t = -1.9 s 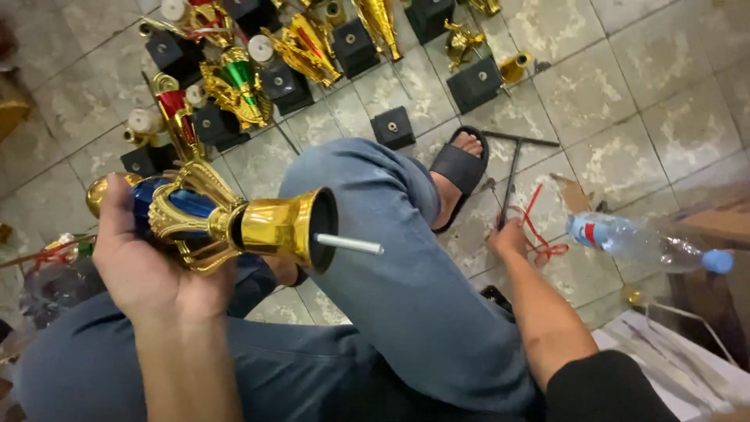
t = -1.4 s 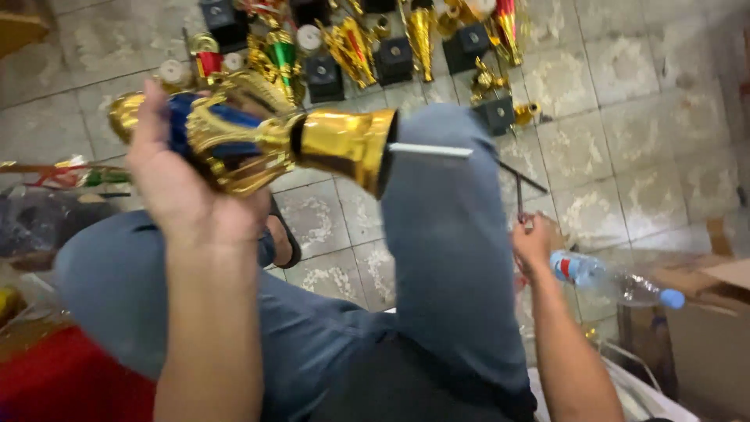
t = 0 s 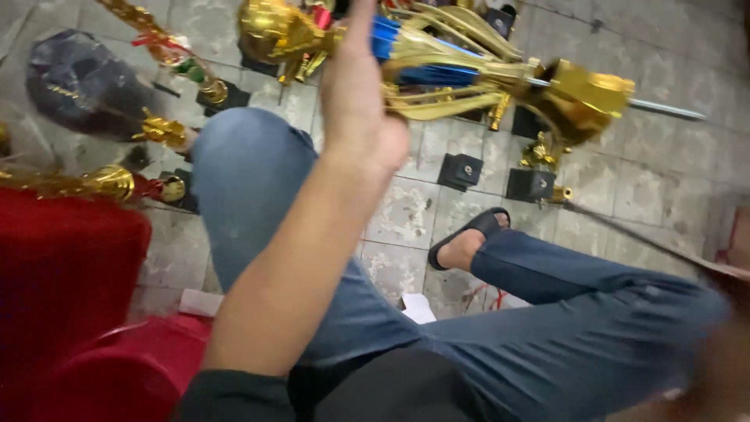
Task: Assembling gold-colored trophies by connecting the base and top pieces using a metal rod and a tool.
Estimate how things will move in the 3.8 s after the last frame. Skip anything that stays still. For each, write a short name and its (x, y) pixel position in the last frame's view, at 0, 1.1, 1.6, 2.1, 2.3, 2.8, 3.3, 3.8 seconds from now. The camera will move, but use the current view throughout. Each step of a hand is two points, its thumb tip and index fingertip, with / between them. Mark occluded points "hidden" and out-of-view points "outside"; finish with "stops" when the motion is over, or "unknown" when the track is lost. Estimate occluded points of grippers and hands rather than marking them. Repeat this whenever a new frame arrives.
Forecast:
blue and gold trophy with ball top and metal rod: (451, 68) (393, 50) (364, 59) (365, 50) (367, 44) (363, 37) (369, 35) (370, 27)
black T-handle socket wrench: (627, 232) (419, 192) (411, 147) stops
left hand: (363, 4)/(390, 19) outside (310, 6)/(323, 20) outside/(329, 2) outside outside outside outside
right hand: (701, 274)/(701, 269) (461, 218)/(461, 231) (472, 216)/(468, 212) (479, 187)/(475, 182) (483, 183)/(479, 177) (495, 151)/(492, 142) (501, 109)/(492, 105) (521, 107)/(518, 105)

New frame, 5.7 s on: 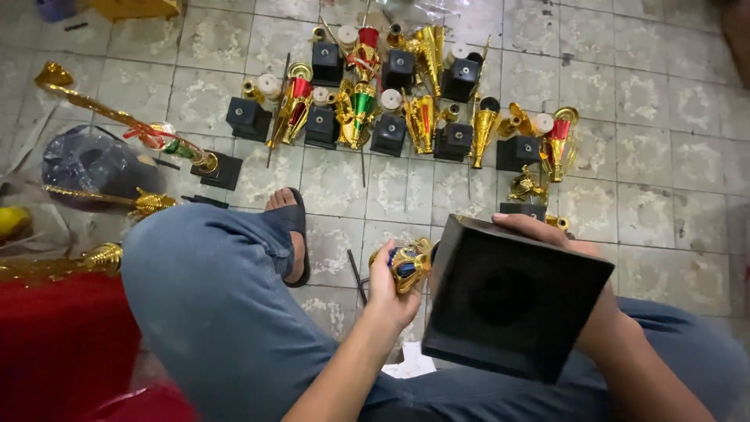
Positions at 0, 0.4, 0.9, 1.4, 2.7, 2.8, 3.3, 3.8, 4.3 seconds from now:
blue and gold trophy with ball top and metal rod: (405, 265) (405, 271) (408, 276) (388, 269) (396, 268) (395, 267) (392, 267) (409, 241) (395, 227)
black square trophy base: (513, 295) (478, 307) (454, 350) (482, 317) (468, 255) (468, 253) (477, 231) (522, 197) (541, 198)
left hand: (390, 238)/(406, 248) (392, 244)/(405, 255) (387, 279)/(394, 280) (382, 254)/(387, 250) (392, 246)/(407, 252) (388, 247)/(402, 254) (374, 247)/(393, 258) (367, 228)/(392, 236) (352, 222)/(374, 219)
right hand: (648, 254)/(665, 194) (508, 264)/(489, 230) (498, 298)/(459, 280) (483, 279)/(481, 230) (468, 307)/(479, 269) (467, 306)/(484, 253) (452, 283)/(463, 241) (477, 252)/(494, 248) (511, 245)/(522, 238)

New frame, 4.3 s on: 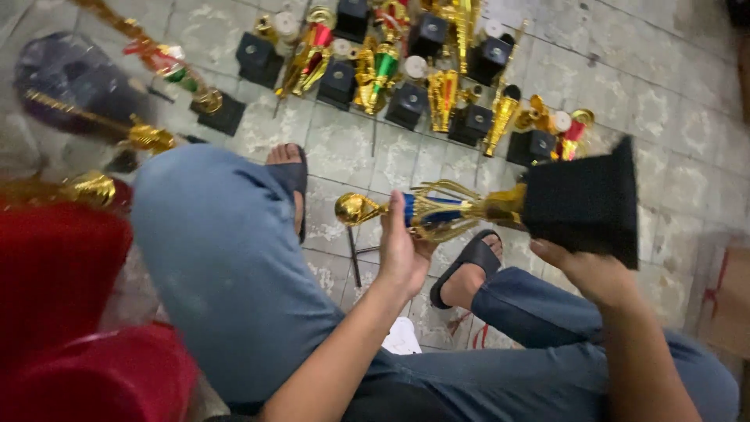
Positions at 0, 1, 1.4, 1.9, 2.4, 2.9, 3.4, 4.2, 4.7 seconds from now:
blue and gold trophy with ball top and metal rod: (436, 211) (432, 243) (429, 242) (432, 241) (438, 232) (454, 260) (511, 297) (470, 269) (476, 266)
black square trophy base: (582, 205) (533, 258) (494, 251) (525, 268) (561, 278) (461, 416) outside outside outside
left hand: (393, 198)/(412, 199) (416, 217)/(443, 233) (419, 221)/(446, 236) (406, 220)/(435, 230) (402, 207)/(430, 218) (461, 219)/(468, 219) (566, 259)/(529, 244) (504, 211)/(488, 210) (522, 215)/(500, 218)
right hand: (542, 248)/(550, 242) (527, 331)/(543, 203) (658, 278)/(661, 236) (576, 285)/(575, 275) (556, 339)/(590, 214) outside (480, 376)/(482, 401) (460, 351)/(442, 354) (464, 346)/(450, 353)

